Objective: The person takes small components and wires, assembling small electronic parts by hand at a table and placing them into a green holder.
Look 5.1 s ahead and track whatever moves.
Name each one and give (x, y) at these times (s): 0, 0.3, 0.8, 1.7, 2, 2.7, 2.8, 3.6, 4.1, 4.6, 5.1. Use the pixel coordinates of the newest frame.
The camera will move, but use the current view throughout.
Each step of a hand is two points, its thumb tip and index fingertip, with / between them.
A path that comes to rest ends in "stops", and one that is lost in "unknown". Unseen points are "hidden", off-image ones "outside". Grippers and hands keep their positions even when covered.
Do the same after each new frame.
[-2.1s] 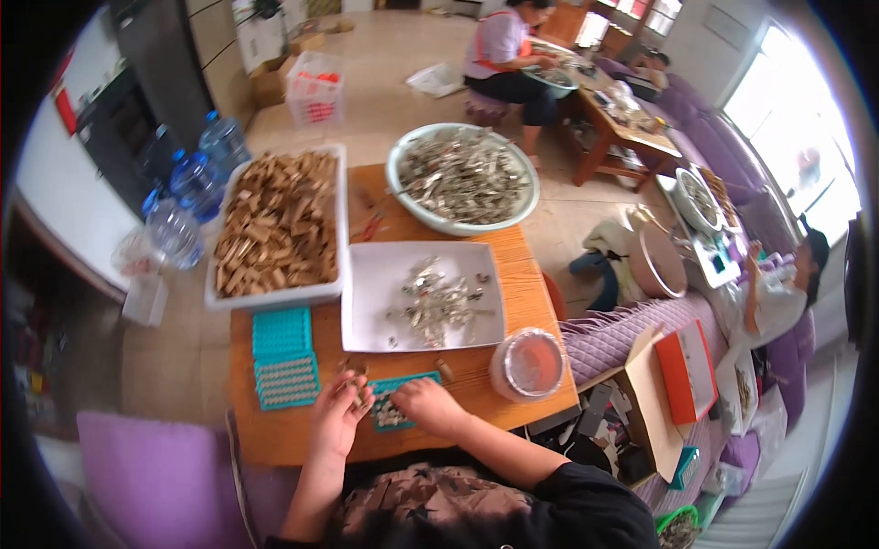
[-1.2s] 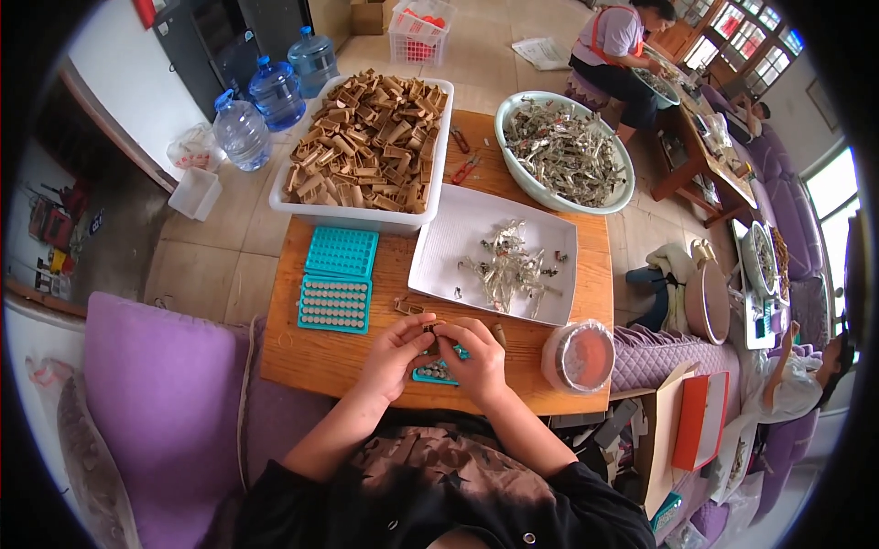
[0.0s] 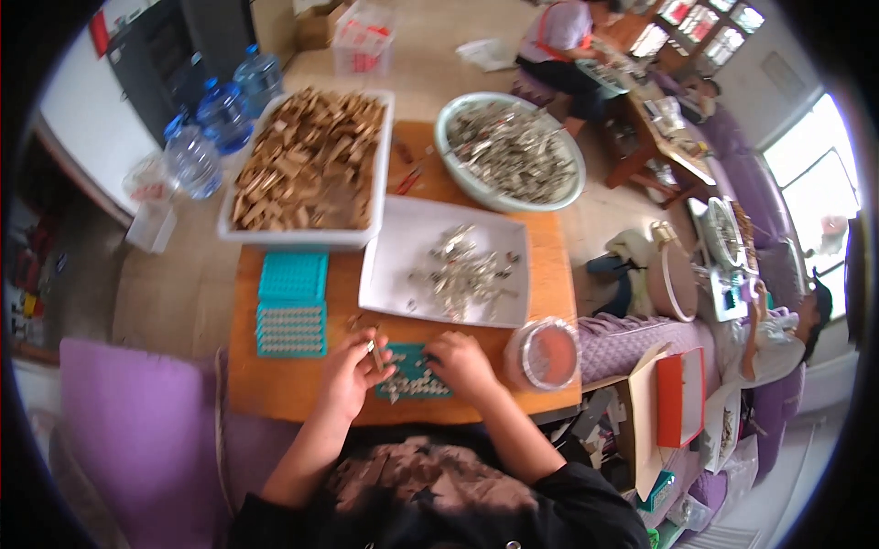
brown cork-shaped casing with LED wire: (375, 357) (384, 359) (400, 360) (392, 357) (407, 374) (417, 359) (414, 358) (349, 337) (299, 353) (324, 341) (424, 367)
brown plastic casing cover: hidden hidden hidden hidden hidden hidden hidden hidden hidden (337, 290) (440, 360)
left hand: (362, 346)/(369, 333) (371, 349)/(379, 335) (391, 352)/(396, 337) (398, 361)/(396, 335) (409, 385)/(410, 353) (408, 370)/(407, 346) (405, 368)/(404, 345) (334, 341)/(333, 320) (292, 357)/(290, 334) (311, 341)/(311, 313) (413, 379)/(414, 345)
right hand: (431, 364)/(430, 353) (428, 360)/(430, 353) (411, 355)/(414, 346) (406, 355)/(407, 346) (413, 380)/(396, 351) (423, 357)/(408, 344) (420, 355)/(405, 343) (371, 355)/(369, 355) (318, 207)/(316, 203) (346, 296)/(349, 279) (448, 370)/(447, 354)

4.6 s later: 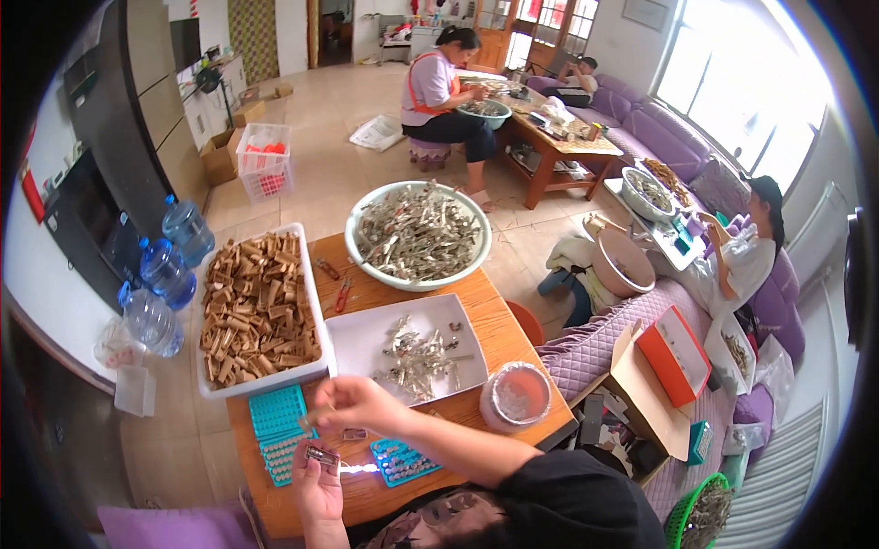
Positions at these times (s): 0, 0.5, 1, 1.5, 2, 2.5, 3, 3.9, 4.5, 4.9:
brown cork-shaped casing with LED wire: (323, 457) (410, 450) (424, 458) (423, 454) (411, 464) (402, 457) (391, 454) (415, 455) (401, 464) (367, 461)
brown plastic casing cover: (313, 416) (421, 439) (434, 457) hidden hidden hidden hidden hidden hidden hidden
left hand: (312, 461)/(303, 438) (404, 462)/(394, 436) (424, 470)/(410, 444) (435, 466)/(419, 438) (420, 468)/(412, 446) (412, 464)/(396, 446) (393, 464)/(386, 445) (425, 466)/(416, 445) (418, 476)/(413, 466) (382, 467)/(385, 463)
right hand: (322, 418)/(319, 404) (431, 445)/(425, 432) (441, 468)/(440, 454) (432, 468)/(423, 449) (419, 471)/(405, 452) (399, 472)/(384, 444) (413, 456)/(401, 436) (415, 454)/(399, 442) (466, 433)/(460, 429) (504, 403)/(506, 396)

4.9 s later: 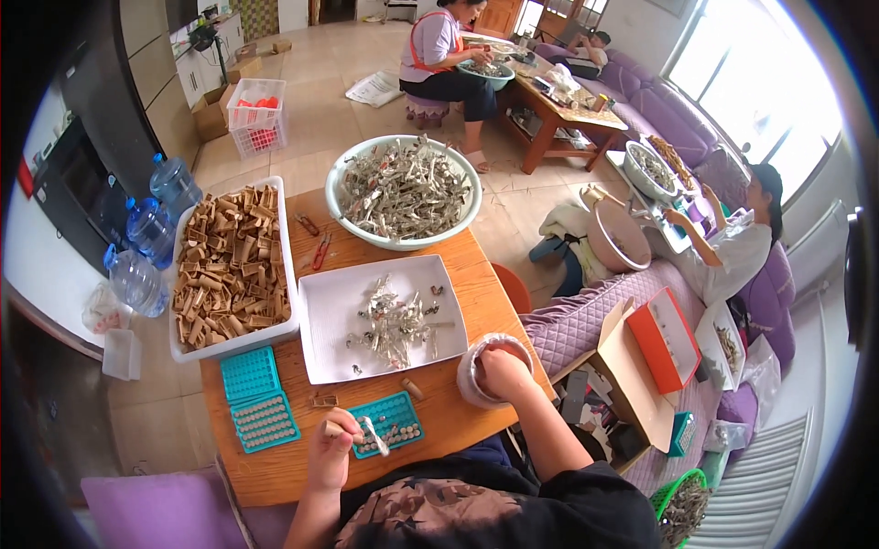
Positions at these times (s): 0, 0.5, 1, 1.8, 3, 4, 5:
brown cork-shaped casing with LED wire: (334, 430) (337, 417) (384, 416) (397, 405) (414, 401) hidden hidden
left hand: (348, 438)/(353, 432) (351, 422)/(358, 424) (402, 423)/(397, 422) (409, 413)/(404, 378) (426, 409)/(413, 378) (234, 266)/(234, 261) (223, 270)/(221, 266)
right hand: (484, 373)/(487, 366) (485, 376)/(483, 371) (472, 363)/(469, 356) (419, 405)/(403, 387) (427, 397)/(428, 390) (538, 309)/(534, 310) (536, 286)/(527, 285)

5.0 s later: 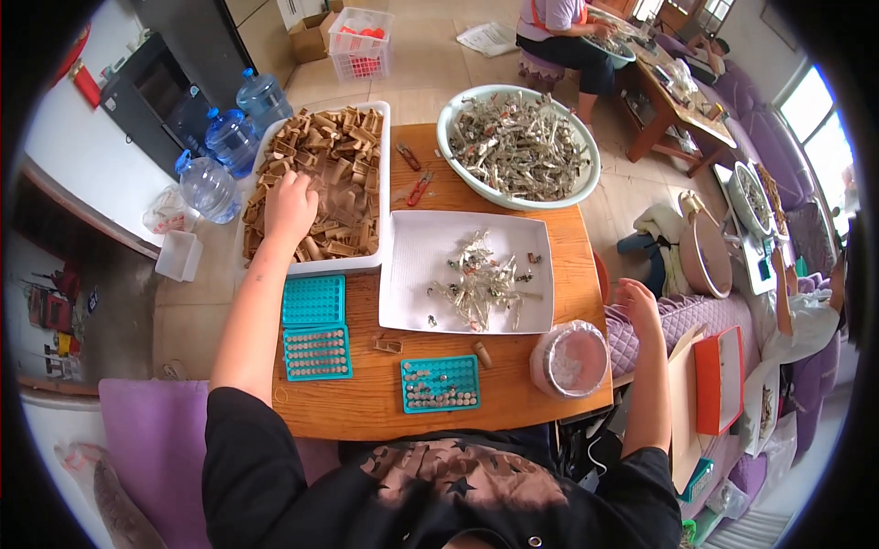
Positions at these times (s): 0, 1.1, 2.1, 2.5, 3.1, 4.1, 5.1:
brown plastic casing half: hidden (399, 382) (410, 380) (402, 372) (385, 356) (408, 378) (412, 361)
bundled LED wire with switch: hidden (510, 223) (513, 234) (444, 393) (449, 409) (438, 391) (457, 369)
left hand: (308, 191)/(306, 186) (414, 389)/(414, 380) (425, 373)/(427, 376) (441, 333)/(461, 339) (409, 348)/(424, 353) (421, 382)/(443, 364) (429, 364)/(434, 357)
right hand: (626, 283)/(618, 279) (514, 235)/(519, 229) (509, 254)/(514, 249) (469, 387)/(465, 382) (470, 401)/(469, 395) (439, 389)/(444, 374) (462, 378)/(470, 369)

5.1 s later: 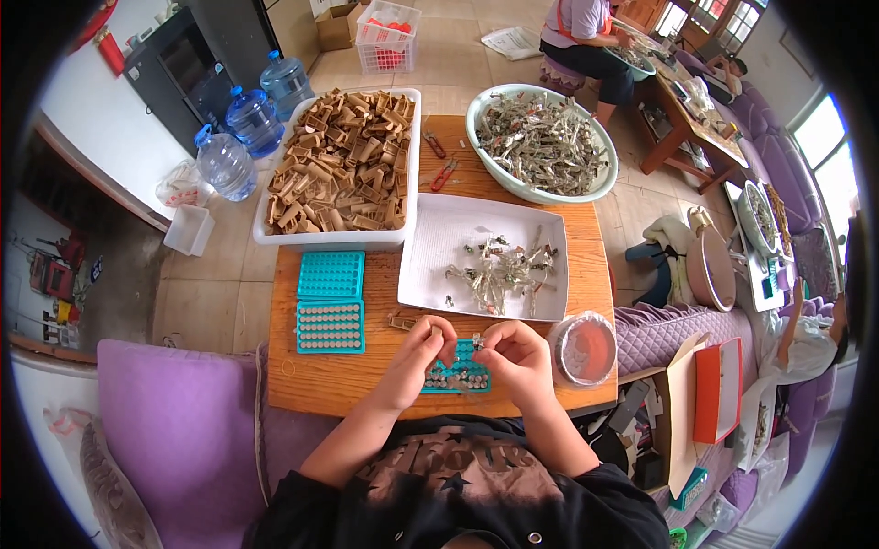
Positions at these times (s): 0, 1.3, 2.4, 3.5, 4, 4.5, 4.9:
brown plastic casing half: (433, 334) (446, 346) (441, 355) (403, 354) (406, 339) (429, 346) (439, 364)
bundled LED wire with switch: (477, 344) (453, 358) (469, 375) (413, 387) (411, 383) (428, 368) (440, 390)
left hand: (450, 338)/(454, 332) (446, 354)/(448, 324) (439, 355)/(437, 344) (396, 343)/(408, 340) (398, 341)/(400, 328) (423, 344)/(422, 329) (434, 353)/(435, 339)
right hand: (481, 354)/(489, 345) (447, 365)/(462, 323) (455, 373)/(461, 368) (435, 357)/(431, 350) (435, 355)/(437, 350) (441, 347)/(444, 337) (446, 358)/(447, 349)

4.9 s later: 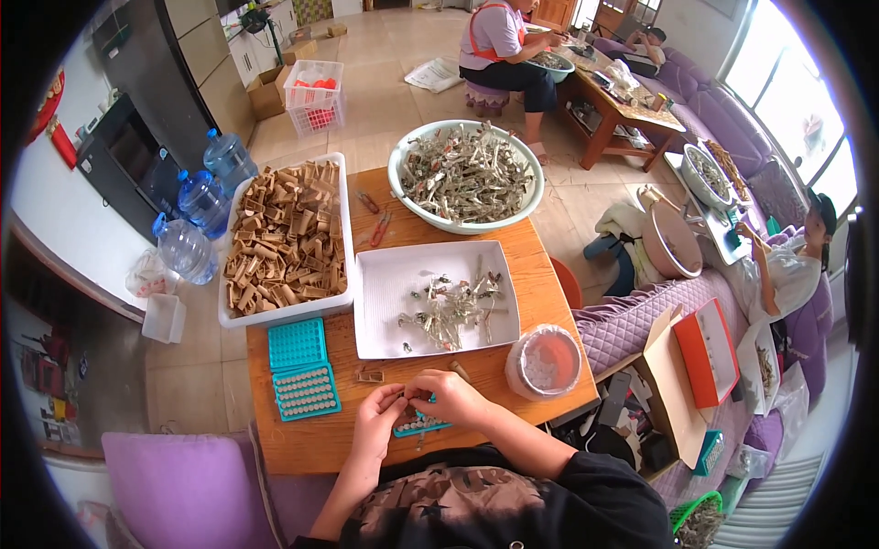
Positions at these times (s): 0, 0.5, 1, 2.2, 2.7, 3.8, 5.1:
brown plastic casing half: (409, 408) (413, 401) (369, 397) (387, 392) (408, 399) (410, 382) (396, 392)
bundled LED wire with switch: (418, 431) (417, 420) (383, 433) (392, 436) hidden hidden (423, 420)
left hand: (402, 398)/(402, 385) (407, 400)/(409, 388) (355, 388)/(357, 378) (385, 394)/(387, 382) (404, 399)/(404, 383) (420, 387)/(414, 361) (389, 398)/(383, 374)
right hand: (414, 401)/(412, 392) (419, 401)/(417, 392) (428, 406)/(426, 391) (412, 398)/(407, 388) (412, 396)/(412, 383) (422, 378)/(429, 366) (458, 380)/(464, 366)

